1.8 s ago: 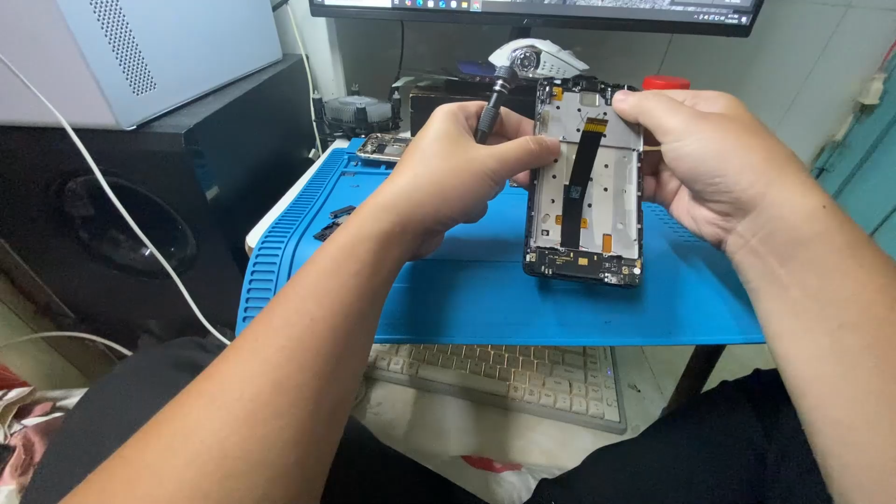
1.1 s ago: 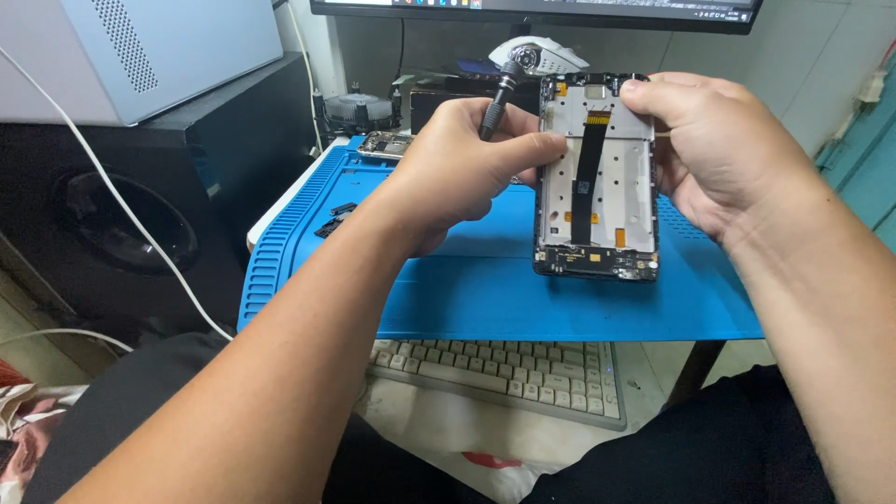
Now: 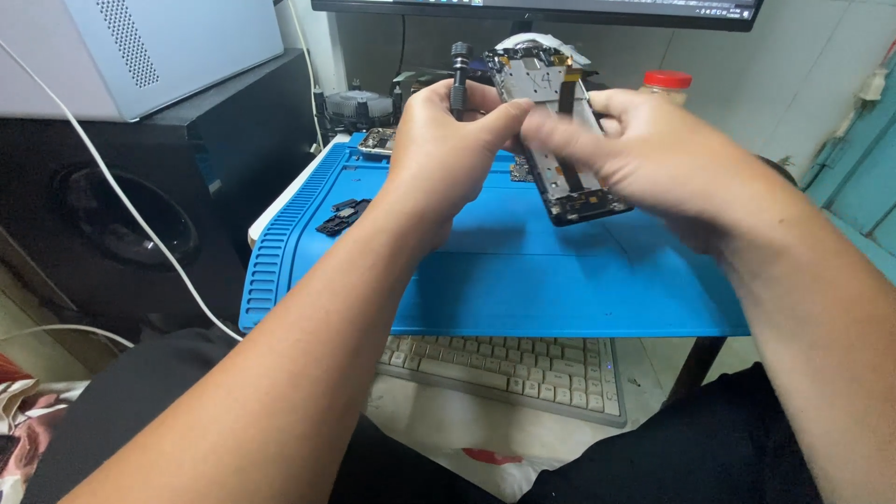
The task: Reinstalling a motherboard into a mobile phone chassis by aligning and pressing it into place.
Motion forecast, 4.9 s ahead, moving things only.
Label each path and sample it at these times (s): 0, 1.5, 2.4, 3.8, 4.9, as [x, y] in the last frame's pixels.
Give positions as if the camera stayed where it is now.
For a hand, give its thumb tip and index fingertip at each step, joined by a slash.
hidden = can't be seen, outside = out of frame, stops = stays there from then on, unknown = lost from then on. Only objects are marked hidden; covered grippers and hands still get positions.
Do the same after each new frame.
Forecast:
black precision screwdriver: [458, 92] [323, 66] [341, 73] [434, 118] [445, 123]
black phone display frame with flex cable: [563, 136] [591, 155] stops
silver phone chassis: [379, 143] [379, 143] [383, 145] [514, 219] [525, 217]
left hand: [525, 101]/[500, 116] [283, 28]/[313, 30] [303, 30]/[335, 31] [451, 114]/[417, 45] [459, 119]/[433, 49]
right hand: [519, 120]/[536, 143] [561, 174]/[607, 119] [439, 158]/[422, 135] [500, 213]/[486, 203] [495, 217]/[489, 222]

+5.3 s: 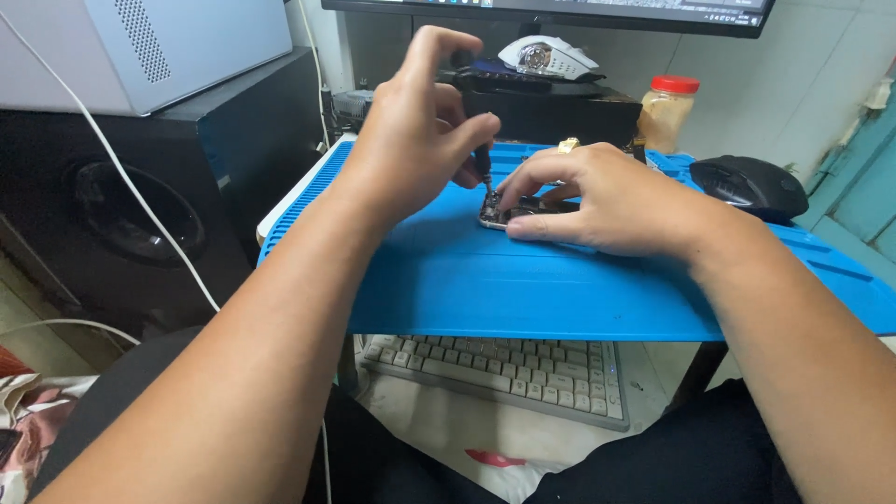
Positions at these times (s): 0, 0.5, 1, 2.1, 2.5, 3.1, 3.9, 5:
black precision screwdriver: [473, 115] [493, 120] [503, 128] [495, 127] [456, 98] [420, 94] [473, 120] [474, 121]
left hand: [490, 126]/[481, 56] [508, 141]/[508, 61] [500, 114]/[528, 54] [501, 116]/[516, 48] [469, 96]/[442, 24] [441, 106]/[418, 87] [488, 127]/[479, 65] [487, 132]/[482, 66]

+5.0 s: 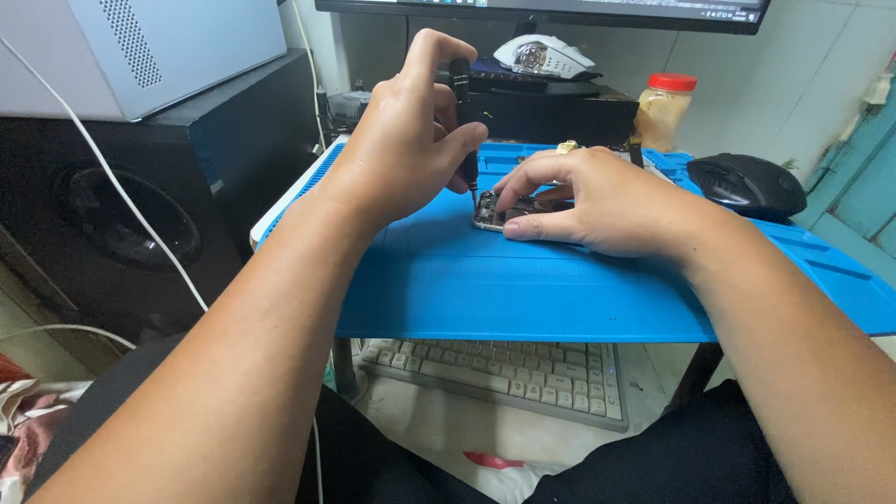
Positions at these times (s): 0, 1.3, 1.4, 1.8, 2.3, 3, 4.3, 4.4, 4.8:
black precision screwdriver: [466, 123] [481, 130] [482, 130] [482, 128] [438, 89] [402, 98] [438, 118] [445, 121] [466, 125]
silver phone chassis: [526, 214] [527, 214] [527, 214] [527, 215] [526, 214] [529, 214] [548, 228] stops
left hand: [479, 134]/[473, 67] [500, 114]/[497, 58] [496, 108]/[496, 56] [487, 117]/[502, 58] [452, 96]/[423, 19] [421, 105]/[400, 99] [454, 113]/[424, 45] [462, 116]/[430, 51] [478, 121]/[455, 57]
right hand: [507, 232]/[501, 221] [507, 232]/[499, 220] [508, 232]/[496, 217] [508, 233]/[498, 221] [507, 232]/[499, 221] [506, 233]/[497, 221] [536, 224]/[533, 191] [542, 222]/[540, 196] [540, 201]/[535, 207]

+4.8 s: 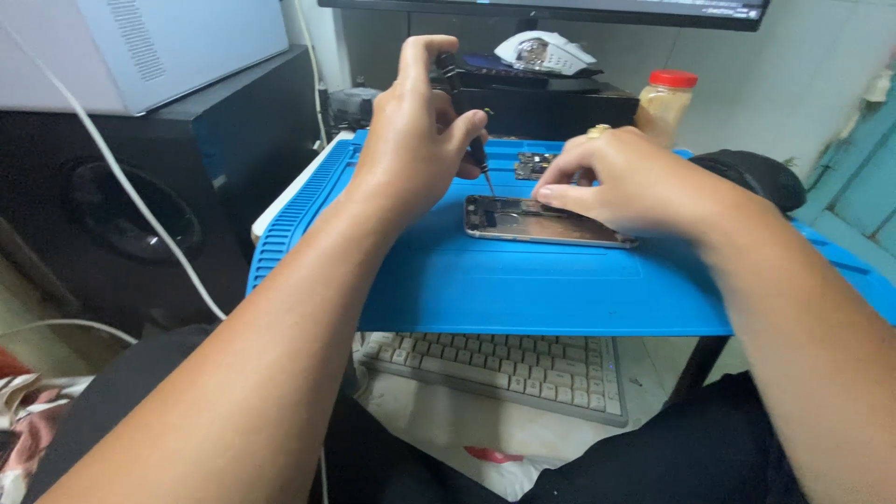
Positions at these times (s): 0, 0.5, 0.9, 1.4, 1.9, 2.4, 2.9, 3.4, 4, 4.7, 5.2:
black precision screwdriver: [468, 120] [458, 119] [459, 115] [455, 109] [450, 108] [432, 98] [399, 73] [398, 76] [470, 107] [515, 124] [529, 127]
small metal bracket: hidden [530, 207] [529, 206] [529, 205] [530, 205] [533, 204] [465, 148] [449, 165] hidden hidden hidden
left hand: [480, 117]/[456, 52] [473, 113]/[445, 41] [473, 109]/[445, 37] [470, 106]/[444, 31] [466, 106]/[436, 31] [448, 93]/[419, 21] [411, 61]/outside [411, 68]/[368, 3] [485, 106]/[458, 29] [531, 127]/[517, 47] [542, 134]/[541, 53]
right hand: [541, 196]/[536, 203] [526, 203]/[542, 206] [527, 202]/[542, 200] [535, 197]/[550, 207] [534, 203]/[545, 209] [539, 190]/[556, 207] [477, 145]/[487, 157] [478, 126]/[483, 129] [549, 246]/[542, 189] [574, 202]/[566, 211] [570, 210]/[570, 223]

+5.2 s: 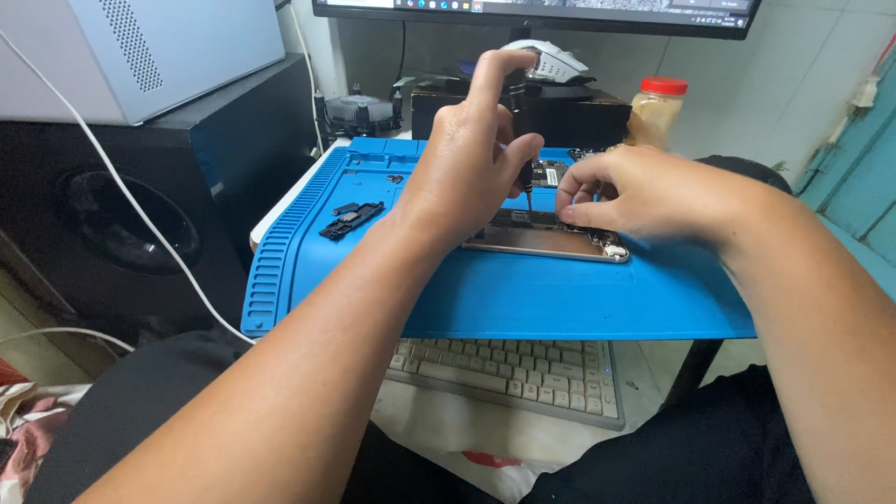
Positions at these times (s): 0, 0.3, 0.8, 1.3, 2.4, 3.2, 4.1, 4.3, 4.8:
black precision screwdriver: [522, 134] [543, 134] [546, 127] [545, 128] [540, 129] [540, 130] [511, 110] [448, 81] [474, 120]
left hand: [536, 141]/[533, 62] [551, 154]/[572, 65] [540, 141]/[575, 54] [539, 142]/[576, 53] [535, 143]/[565, 58] [543, 142]/[562, 60] [518, 127]/[510, 28] [467, 95]/[429, 15] [492, 119]/[478, 103]
right hand: [564, 215]/[564, 228] [562, 217]/[566, 227] [569, 217]/[571, 232] [568, 220]/[571, 231] [574, 221]/[571, 228] [567, 201]/[570, 212] [568, 200]/[563, 212] [554, 196]/[552, 208] [528, 228]/[531, 199]

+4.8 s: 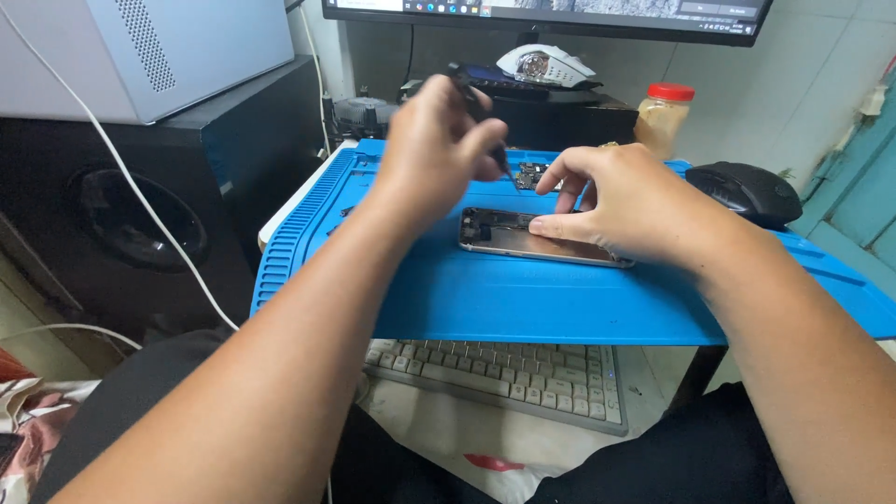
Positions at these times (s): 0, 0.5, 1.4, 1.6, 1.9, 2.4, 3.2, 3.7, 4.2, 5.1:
black precision screwdriver: [483, 123] [510, 144] [559, 129] [552, 127] [546, 131] [475, 103] [442, 100] [402, 83] [372, 60] [386, 78]
narrow phone motherboard: [525, 221] [525, 221] [525, 221] [525, 221] [525, 221] [525, 221] [521, 211] [580, 136] [576, 139] [459, 149]
left hand: [501, 123]/[487, 107] [529, 147]/[512, 137] [539, 144]/[584, 63] [551, 141]/[576, 61] [543, 148]/[564, 61] [488, 100]/[444, 27] [448, 124]/[443, 104] [409, 59]/[390, 68] [372, 41]/[358, 40] [376, 37]/[360, 26]
right hand: [535, 231]/[538, 203] [533, 231]/[540, 201] [536, 233]/[566, 208] [536, 233]/[553, 202] [538, 230]/[548, 184] [530, 230]/[528, 225] [529, 197]/[531, 208] [603, 125]/[581, 131] [579, 153]/[568, 126] [472, 163]/[481, 150]

